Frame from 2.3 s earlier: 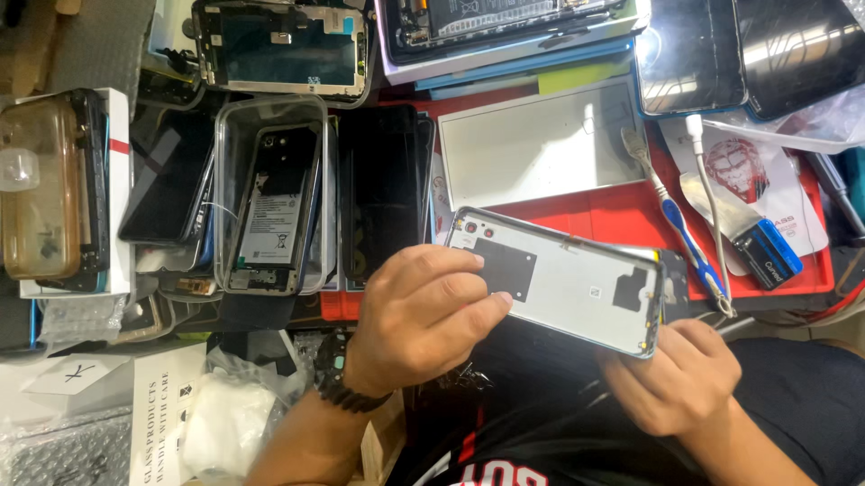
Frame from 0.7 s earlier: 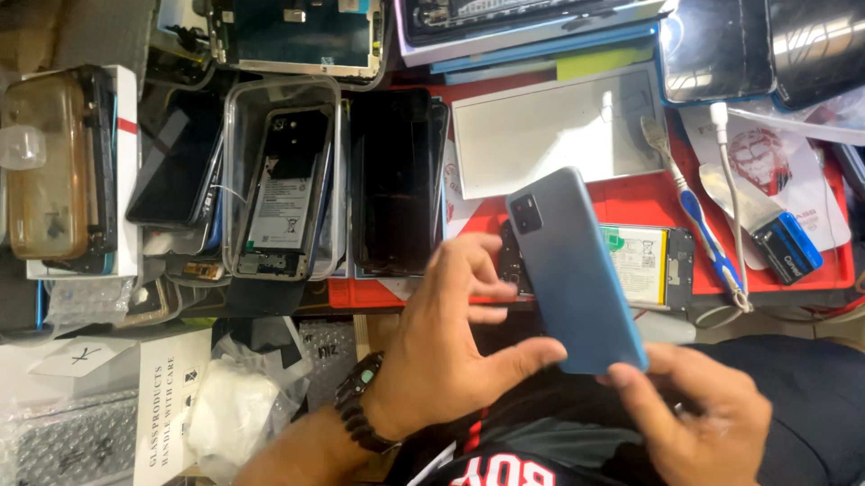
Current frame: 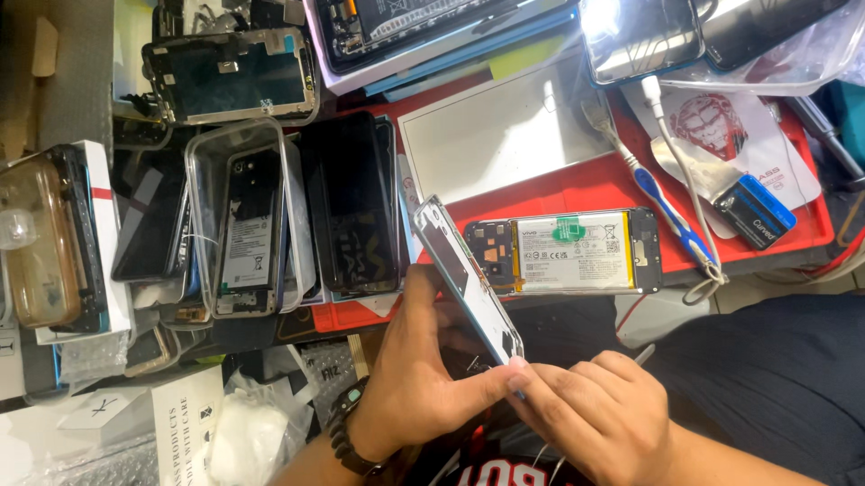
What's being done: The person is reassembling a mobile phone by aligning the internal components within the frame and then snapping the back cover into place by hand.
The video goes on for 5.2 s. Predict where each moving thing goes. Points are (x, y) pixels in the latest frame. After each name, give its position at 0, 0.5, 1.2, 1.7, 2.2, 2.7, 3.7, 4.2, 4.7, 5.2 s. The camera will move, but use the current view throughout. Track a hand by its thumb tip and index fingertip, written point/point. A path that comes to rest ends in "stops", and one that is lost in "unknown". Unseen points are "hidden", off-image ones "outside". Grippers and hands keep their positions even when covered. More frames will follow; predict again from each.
blue phone back cover with white inside: (470, 283) (472, 287) (489, 320) (529, 339) (535, 344) (574, 331) (597, 345) stops
metal tweezers: (643, 355) (638, 358) (680, 376) (692, 397) (703, 417) (713, 436) hidden hidden hidden hidden
left hand: (519, 371)/(452, 250) (511, 382)/(460, 258) (450, 319)/(428, 232) (463, 323)/(439, 257) (460, 336)/(440, 276) (455, 321)/(454, 303) (471, 314)/(470, 305) (471, 308)/(469, 300) stops
right hand: (521, 380)/(522, 361) (519, 383)/(522, 366) (559, 402)/(556, 381) (612, 400)/(624, 382) (629, 398)/(637, 370) (702, 373)/(699, 334) (712, 406)/(732, 350) (718, 391)/(735, 346) (714, 388)/(738, 344) (715, 382)/(732, 341)

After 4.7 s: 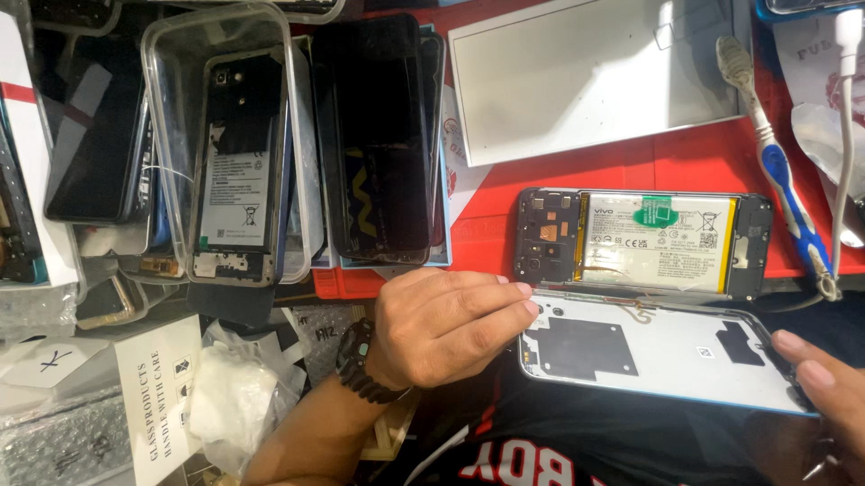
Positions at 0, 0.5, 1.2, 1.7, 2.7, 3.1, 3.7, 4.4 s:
blue phone back cover with white inside: (658, 351) (658, 349) (652, 343) (652, 348) (639, 355) (632, 346) (633, 328) (628, 326)
left hand: (532, 313)/(533, 306) (529, 308)/(533, 303) (527, 306)/(529, 303) (528, 326)/(529, 318) (521, 328)/(523, 329) (510, 324)/(522, 330) (551, 373)/(549, 301) (559, 362)/(561, 288)
right hand: (761, 397)/(815, 362) (765, 391)/(809, 358) (767, 388)/(800, 351) (748, 395)/(795, 357) (756, 398)/(774, 380) (750, 395)/(742, 386) (721, 372)/(716, 346) (715, 367)/(707, 343)

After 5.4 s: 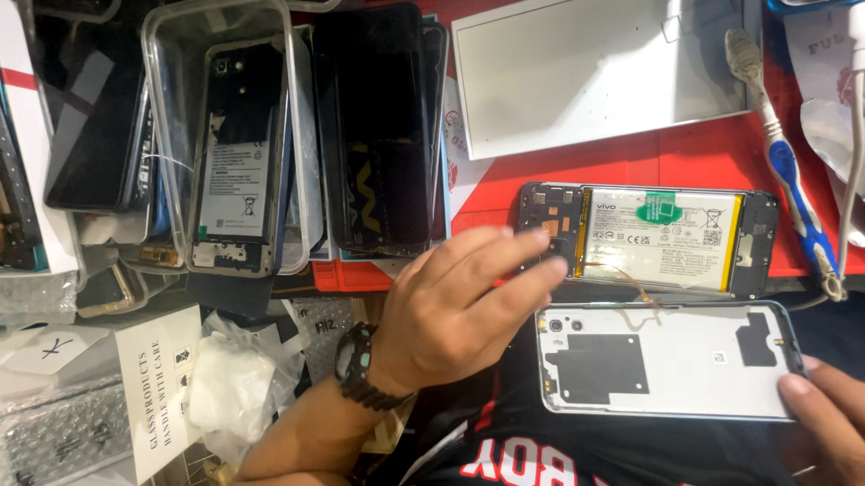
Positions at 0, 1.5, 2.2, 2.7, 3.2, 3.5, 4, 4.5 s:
blue phone back cover with white inside: (665, 360) (692, 350) (715, 351) (719, 342) (714, 341) (707, 334) (699, 333) (697, 329)
vivo phone body with yellow-edged battery: (646, 239) (643, 245) (662, 248) stops
left hand: (548, 295)/(558, 260) (563, 289)/(578, 207) (587, 314)/(576, 227) (586, 311)/(572, 230) (588, 309)/(571, 228) (589, 296)/(608, 285) (591, 300)/(584, 292) (583, 300)/(579, 290)
right hand: (772, 406)/(789, 385) (818, 394)/(841, 364) (843, 392)/outside (857, 393)/outside (833, 387)/outside (828, 389)/outside (819, 399)/outside (847, 392)/outside

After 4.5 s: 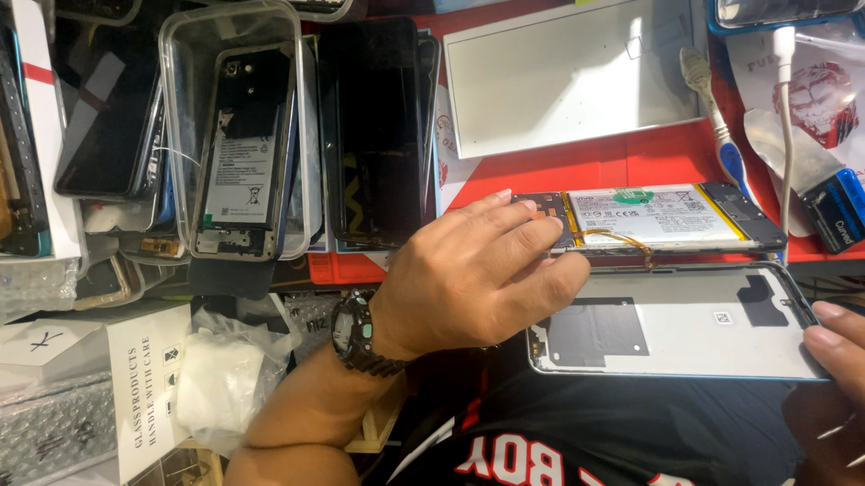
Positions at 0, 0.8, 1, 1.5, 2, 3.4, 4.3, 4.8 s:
vivo phone body with yellow-edged battery: (639, 221) (641, 221) (639, 221) (640, 217) (638, 213) (644, 206) (643, 226) (667, 235)
left hand: (570, 272)/(567, 262) (565, 257)/(561, 250) (564, 260)/(560, 252) (578, 268)/(556, 243) (578, 260)/(562, 229) (567, 237)/(595, 215) (577, 265)/(624, 255) (591, 282)/(639, 266)
right hand: (806, 375)/(823, 347) (795, 374)/(821, 347) (788, 370)/(817, 342) (800, 364)/(819, 344) (794, 370)/(816, 335) unknown

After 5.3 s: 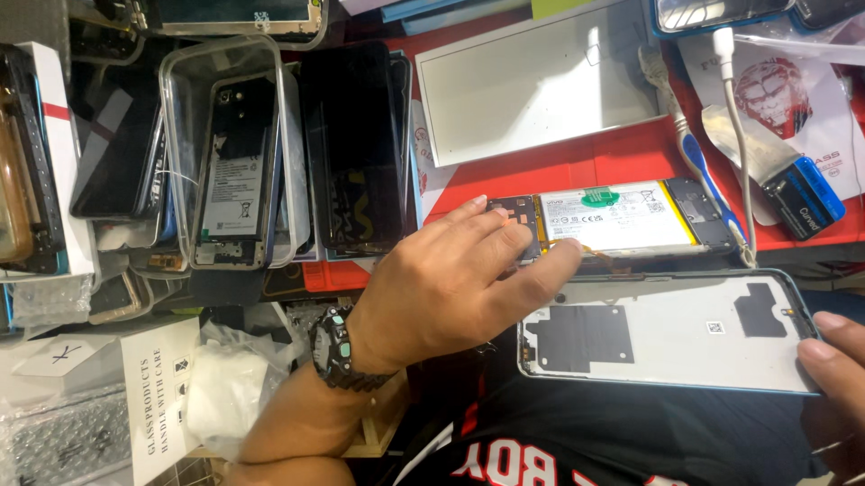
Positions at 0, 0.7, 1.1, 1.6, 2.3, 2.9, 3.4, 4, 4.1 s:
blue phone back cover with white inside: (666, 331) (654, 312) (603, 256) (580, 237) (596, 248) (619, 270) (691, 305) (701, 402) (702, 403)
vivo phone body with yellow-edged battery: (605, 223) (583, 234) (580, 198) (580, 198) hidden hidden (682, 332) (687, 411) (686, 410)
metal tweezers: hidden (840, 385) (824, 321) (800, 228) (758, 199) (787, 168) stops
left hand: (551, 276)/(576, 244) (515, 289)/(553, 246) (529, 317)/(536, 198) (519, 296)/(525, 179) (529, 300)/(551, 193) (556, 317)/(593, 209) (706, 416)/(597, 209) (695, 452)/(675, 290) (692, 450)/(675, 292)
right hand: (794, 379)/(800, 344) (770, 323)/(775, 297) (704, 237)/(702, 204) (719, 211)/(759, 161) (777, 171)/(755, 102) (661, 330)/(655, 261) (679, 393)/(730, 337) (689, 462)/(698, 370) (689, 458)/(697, 370)

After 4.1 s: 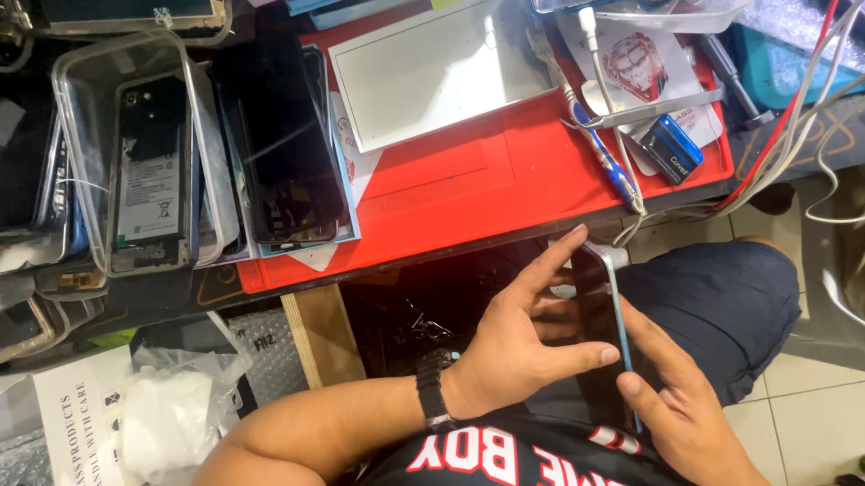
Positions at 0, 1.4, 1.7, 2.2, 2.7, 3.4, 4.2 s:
blue phone back cover with white inside: (619, 324) (615, 324) (612, 332) (604, 323) (613, 331) (637, 360) (633, 345)
left hand: (609, 358)/(581, 230) (606, 363)/(586, 236) (606, 364)/(591, 244) (600, 360)/(589, 244) (570, 320)/(580, 249) (576, 339)/(600, 310) (562, 329)/(574, 322)
right hand: (620, 379)/(617, 303) (608, 382)/(616, 312) (596, 392)/(602, 322) (590, 385)/(600, 314) (591, 381)/(608, 329) (620, 375)/(624, 368) (623, 384)/(630, 361)

